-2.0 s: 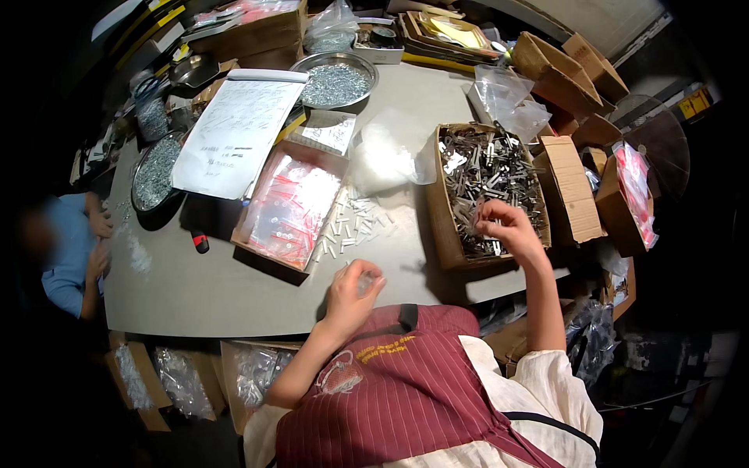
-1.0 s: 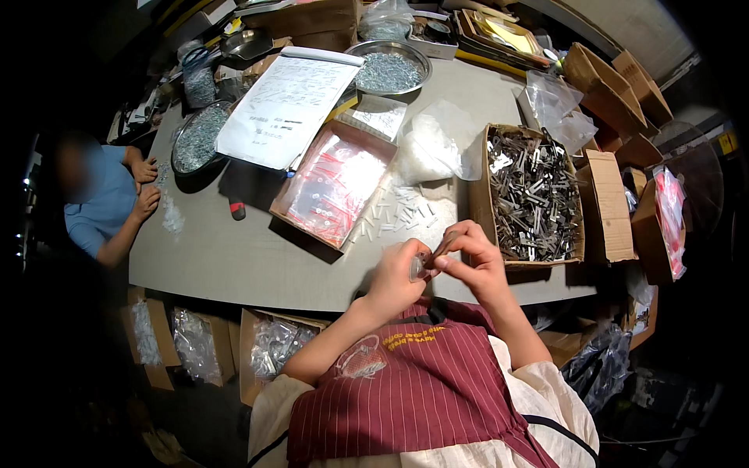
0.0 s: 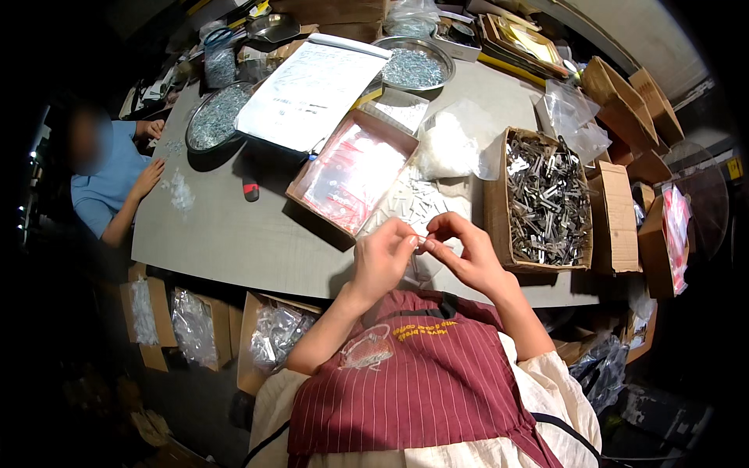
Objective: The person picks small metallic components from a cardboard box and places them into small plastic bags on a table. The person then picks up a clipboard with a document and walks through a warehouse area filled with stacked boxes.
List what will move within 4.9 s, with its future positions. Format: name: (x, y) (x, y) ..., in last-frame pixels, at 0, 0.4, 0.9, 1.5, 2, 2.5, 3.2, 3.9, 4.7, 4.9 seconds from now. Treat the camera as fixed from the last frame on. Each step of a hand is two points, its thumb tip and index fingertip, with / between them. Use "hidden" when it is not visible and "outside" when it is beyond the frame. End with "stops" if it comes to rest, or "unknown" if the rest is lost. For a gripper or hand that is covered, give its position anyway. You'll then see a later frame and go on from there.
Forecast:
small clear zip bag: (419, 257) (362, 275) (288, 306) (295, 330) hidden hidden hidden hidden hidden hidden
small clear zip bag: hidden hidden hidden (353, 199) (370, 224) (378, 238) (351, 242) (385, 255) (402, 259) (406, 260)
left hand: (411, 239)/(408, 238) (349, 256)/(348, 253) (263, 278)/(273, 280) (283, 305)/(276, 300) (351, 236)/(346, 227) (360, 230)/(372, 223) (342, 243)/(347, 235) (388, 252)/(381, 253) (421, 263)/(429, 233) (419, 261)/(431, 238)
right hand: (429, 242)/(434, 233) (377, 266)/(381, 257) (319, 238)/(319, 230) (362, 195)/(356, 189) (388, 225)/(396, 229) (393, 233)/(386, 236) (421, 220)/(421, 208) (431, 224)/(434, 219) (450, 285)/(425, 264) (450, 292)/(427, 272)

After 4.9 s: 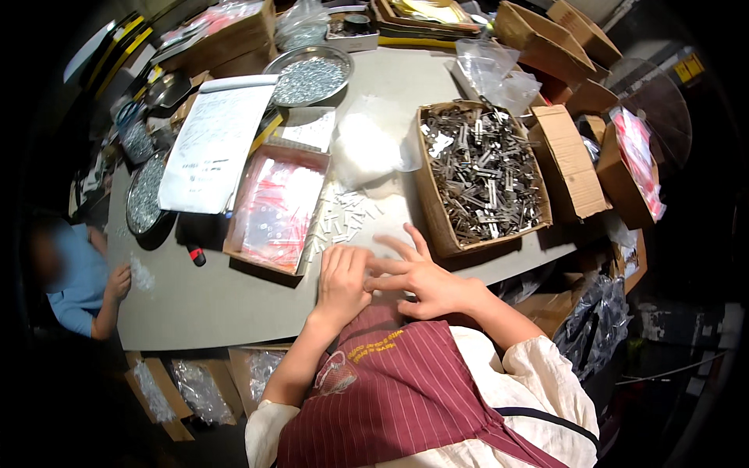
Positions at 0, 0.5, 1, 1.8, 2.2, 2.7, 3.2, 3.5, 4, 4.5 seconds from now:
small clear zip bag: (355, 278) (366, 277) (358, 277) (370, 270) (363, 256) (348, 274) (259, 309) (285, 379) hidden hidden
small clear zip bag: hidden hidden hidden hidden hidden hidden hidden hidden (279, 254) (315, 261)
left hand: (367, 275)/(369, 252) (374, 278)/(369, 259) (373, 278)/(365, 264) (383, 267)/(384, 249) (354, 258)/(354, 247) (333, 259)/(334, 259) (240, 302)/(245, 301) (258, 354)/(265, 353) (285, 276)/(262, 264) (309, 267)/(312, 262)
right hand: (404, 299)/(374, 287) (460, 208)/(461, 204) (475, 193)/(472, 189) (396, 280)/(376, 270) (382, 253)/(378, 244) (347, 266)/(351, 259) (271, 255)/(284, 254) (295, 217)/(293, 208) (293, 229)/(277, 226) (356, 268)/(360, 255)

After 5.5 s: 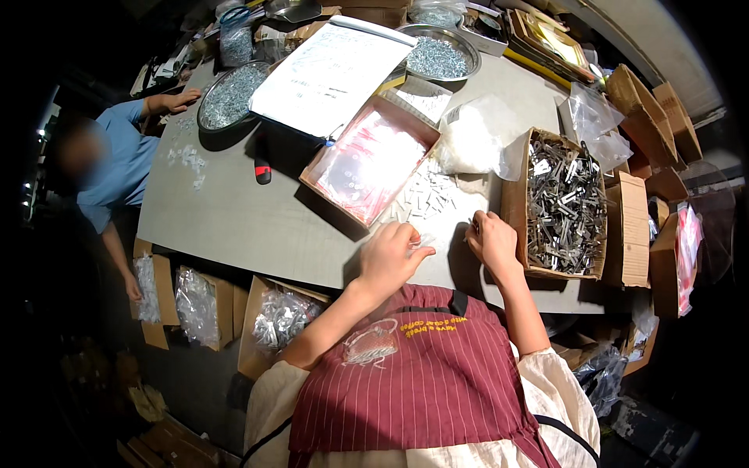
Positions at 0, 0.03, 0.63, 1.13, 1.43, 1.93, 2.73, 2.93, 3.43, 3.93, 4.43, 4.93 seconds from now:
small clear zip bag: (420, 243) (420, 244) (430, 246) (438, 257) (441, 252) (436, 254) (429, 256) (430, 256) (457, 261) (450, 244) (454, 251) (447, 252)
slotted metal brackets: hidden hidden hidden hidden hidden hidden hidden (574, 224) (484, 246) (491, 226) (479, 209) (467, 210)
left hand: (429, 251)/(414, 242) (428, 251)/(414, 241) (422, 254)/(428, 234) (435, 264)/(448, 237) (436, 257)/(452, 231) (446, 261)/(454, 255) (437, 259)/(435, 252) (439, 259)/(436, 252) (475, 233)/(475, 233) (467, 249)/(465, 242) (466, 239)/(465, 224) (454, 231)/(459, 215)
right hand: (471, 231)/(480, 225) (471, 233)/(479, 229) (447, 252)/(445, 237) (460, 294)/(437, 261) (457, 304)/(439, 269) (453, 295)/(440, 274) (560, 221)/(558, 217) (569, 226)/(570, 219) (501, 254)/(501, 244) (500, 230)/(501, 222) (475, 225)/(475, 221) (456, 222)/(452, 207)

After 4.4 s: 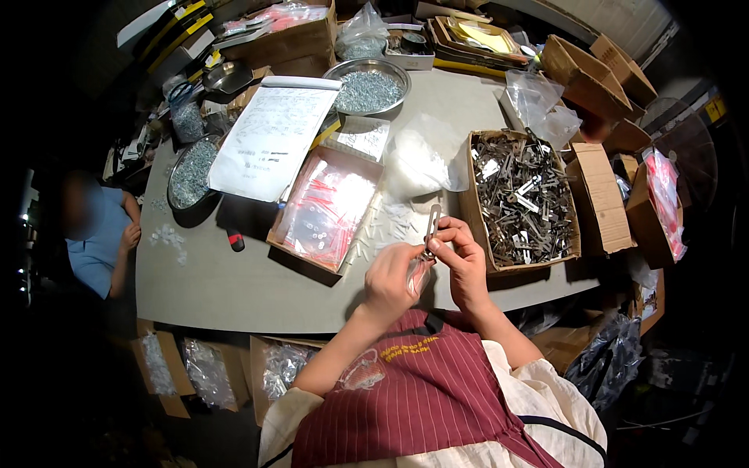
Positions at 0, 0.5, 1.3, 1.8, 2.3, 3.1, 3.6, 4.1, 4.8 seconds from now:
small clear zip bag: (417, 275) (411, 278) (389, 259) (401, 269) (402, 268) (416, 277) (411, 282) (418, 268) (358, 307)
slotted metal brackets: (432, 229) (423, 232) (415, 248) (425, 257) (423, 263) (417, 275) (411, 283) hidden hidden
left hand: (426, 261)/(421, 248) (413, 257)/(413, 241) (400, 252)/(398, 238) (419, 265)/(406, 256) (412, 263)/(402, 250) (425, 280)/(414, 249) (424, 285)/(427, 246) (416, 281)/(427, 264) (346, 294)/(343, 291)
right hand: (432, 245)/(432, 241) (417, 245)/(412, 232) (434, 243)/(428, 241) (446, 248)/(445, 240) (442, 262)/(442, 247) (425, 273)/(421, 253) (435, 288)/(424, 278) (431, 256)/(434, 251) (359, 295)/(360, 287)

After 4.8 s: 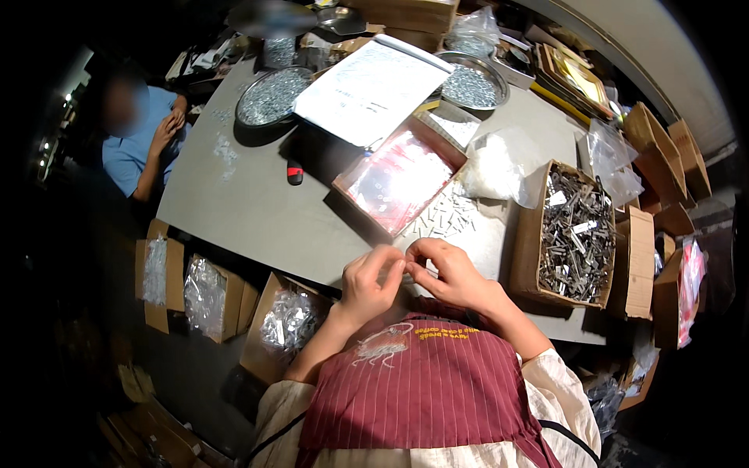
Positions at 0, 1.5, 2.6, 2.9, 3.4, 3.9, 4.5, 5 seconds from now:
small clear zip bag: hidden hidden (350, 347) hidden hidden hidden hidden (423, 281)
left hand: (400, 262)/(398, 258) (319, 316)/(315, 312) (342, 359)/(337, 353) (313, 353)/(307, 348) (304, 335)/(294, 331) (346, 306)/(335, 299) (395, 282)/(393, 273) (434, 285)/(428, 273)
right hand: (410, 267)/(413, 260) (422, 153)/(418, 151) (353, 339)/(332, 344) (326, 343)/(306, 347) (311, 325)/(287, 320) (333, 257)/(313, 239) (460, 193)/(461, 165) (485, 230)/(490, 215)

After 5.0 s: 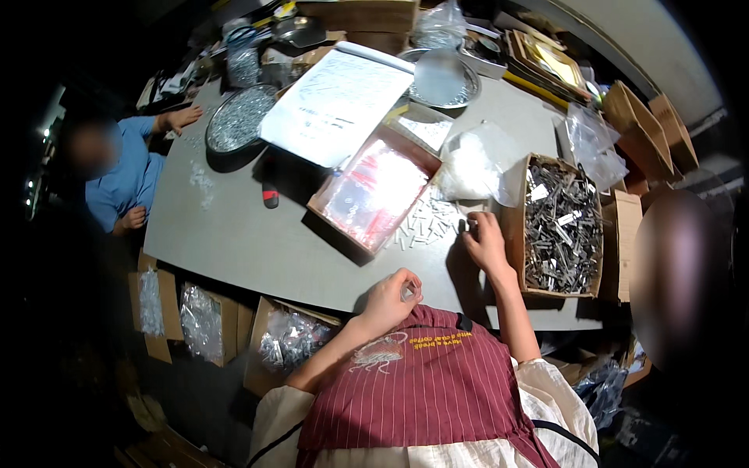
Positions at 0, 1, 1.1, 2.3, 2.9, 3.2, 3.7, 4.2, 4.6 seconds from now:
small clear zip bag: (408, 291) (432, 266) (436, 263) (411, 278) (413, 278) (461, 283) (439, 292) (448, 274) (452, 285)
slotted metal brackets: hidden hidden hidden (566, 261) (562, 250) (487, 283) (468, 282) (484, 263) (458, 280)
white plastic wall plugs: (467, 226) (459, 241) (454, 246) hidden hidden hidden hidden hidden hidden
left hand: (419, 294)/(412, 284) (443, 271)/(441, 259) (444, 269)/(442, 256) (424, 281)/(420, 270) (428, 278)/(424, 268) (473, 282)/(478, 264) (460, 276)/(464, 272) (463, 279)/(465, 267) (457, 283)/(465, 266)
right hand: (466, 231)/(470, 215) (462, 249)/(462, 241) (459, 253)/(459, 243) (570, 263)/(573, 261) (569, 262)/(571, 262) (505, 288)/(504, 287) (481, 299)/(475, 284) (502, 277)/(500, 273) (470, 297)/(466, 285)

